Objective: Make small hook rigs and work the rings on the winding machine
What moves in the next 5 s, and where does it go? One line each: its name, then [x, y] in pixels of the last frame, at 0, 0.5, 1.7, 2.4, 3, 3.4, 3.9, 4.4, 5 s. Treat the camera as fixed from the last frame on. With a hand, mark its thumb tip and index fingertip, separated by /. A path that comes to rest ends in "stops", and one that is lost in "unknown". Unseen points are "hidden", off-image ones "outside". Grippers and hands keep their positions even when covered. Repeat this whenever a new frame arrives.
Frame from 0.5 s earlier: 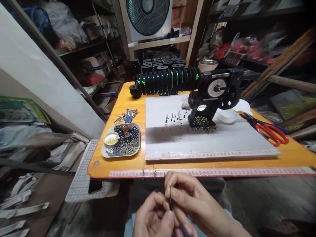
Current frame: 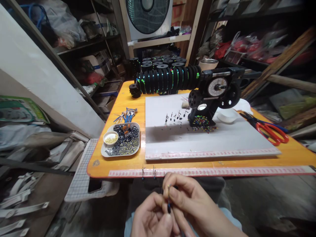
thin fishing line rig with small beads and black sinker: [169, 205] [169, 192] [174, 171] [177, 178] [172, 179] [165, 174] [167, 172] [171, 129] [184, 132]
right hand: [169, 190]/[167, 199] [172, 188]/[168, 191] [174, 99]/[183, 110] [172, 100]/[179, 111] [175, 97]/[182, 109] [174, 98]/[173, 111] [178, 96]/[172, 97] [170, 109]/[170, 124] [180, 123]/[186, 137]

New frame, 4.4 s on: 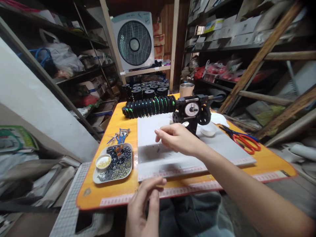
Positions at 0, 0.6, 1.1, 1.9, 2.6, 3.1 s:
thin fishing line rig with small beads and black sinker: [159, 149] [168, 152] [163, 147] [162, 159] [168, 183] [168, 191]
left hand: [160, 190]/[162, 182] [154, 153]/[152, 141] [156, 153]/[154, 140] [167, 165]/[172, 177] [174, 207]/[188, 218] [166, 219]/[179, 235]
right hand: [155, 132]/[157, 144] [163, 144]/[171, 156] [163, 145]/[171, 157] [161, 148]/[165, 163] [164, 144]/[170, 158] [165, 140]/[172, 154]

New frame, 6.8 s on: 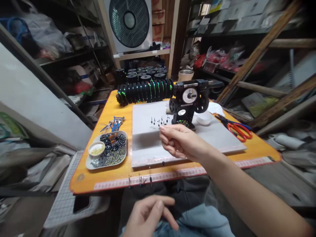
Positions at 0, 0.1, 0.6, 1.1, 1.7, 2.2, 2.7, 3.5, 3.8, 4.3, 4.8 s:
thin fishing line rig with small beads and black sinker: [163, 164] [161, 154] [159, 164] [163, 204] [162, 209] [158, 172] [157, 170] [158, 206] [156, 193] stops
left hand: [166, 201]/[175, 202] [163, 190]/[161, 179] [163, 171]/[172, 189] [160, 190]/[172, 214] [161, 193]/[179, 215] [154, 140]/[165, 141] [158, 144]/[167, 156] [153, 186]/[174, 205] [153, 189]/[170, 208] unknown
right hand: [159, 128]/[167, 142] [158, 128]/[166, 143] [158, 129]/[167, 144] [158, 128]/[167, 142] [159, 130]/[163, 144] [157, 129]/[146, 133] [154, 115]/[162, 129] [156, 114]/[167, 125] [158, 113]/[169, 124] stops

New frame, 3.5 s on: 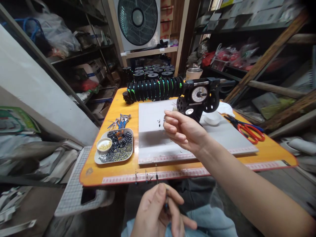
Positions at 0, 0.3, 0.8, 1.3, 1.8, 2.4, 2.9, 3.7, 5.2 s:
thin fishing line rig with small beads and black sinker: [167, 203] [165, 191] [164, 191] [165, 190] [167, 168] [169, 166] [169, 182] [166, 190] [169, 139]
right hand: [165, 112]/[176, 123] [167, 111]/[178, 122] [168, 112]/[179, 122] [168, 111]/[179, 122] [166, 109]/[176, 124] [168, 110]/[178, 122] [167, 111]/[177, 122] [169, 110]/[178, 122] [167, 121]/[166, 136]

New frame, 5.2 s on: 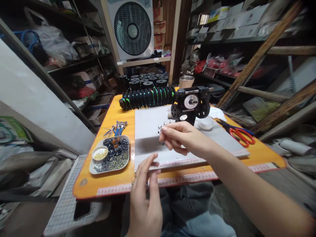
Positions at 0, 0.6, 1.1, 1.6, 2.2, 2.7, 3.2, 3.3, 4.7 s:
thin fishing line rig with small beads and black sinker: [163, 146] [170, 154] [167, 149] [168, 147] [169, 180] [171, 195] [171, 199] [170, 167] [165, 188]
left hand: [156, 173]/[152, 156] [177, 208]/[184, 234] [169, 199]/[190, 206] [164, 165]/[159, 150] [169, 184]/[187, 202] [167, 197]/[186, 221] [169, 196]/[191, 203] [167, 185]/[178, 175] [162, 184]/[179, 207]
right hand: [161, 129]/[161, 143] [167, 129]/[175, 141] [166, 128]/[174, 141] [165, 128]/[169, 145] [167, 128]/[176, 140] [167, 129]/[175, 141] [166, 129]/[172, 142] [166, 128]/[166, 144] [163, 120]/[172, 130]

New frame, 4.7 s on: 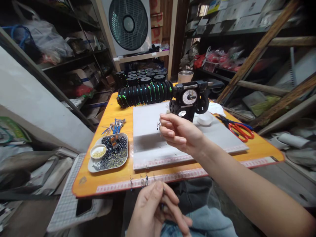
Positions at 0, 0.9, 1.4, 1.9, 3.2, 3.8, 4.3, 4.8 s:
thin fishing line rig with small beads and black sinker: [162, 184] [161, 190] [160, 189] [161, 192] [167, 178] [165, 180] [160, 182] [162, 171]
left hand: [160, 181]/[177, 203] [157, 193]/[176, 214] unknown
right hand: [161, 116]/[170, 126] [160, 117]/[169, 128] [160, 117]/[169, 128] [161, 116]/[170, 127] [162, 116]/[171, 126] [161, 116]/[159, 127] [165, 113]/[159, 111] [163, 119]/[165, 133]

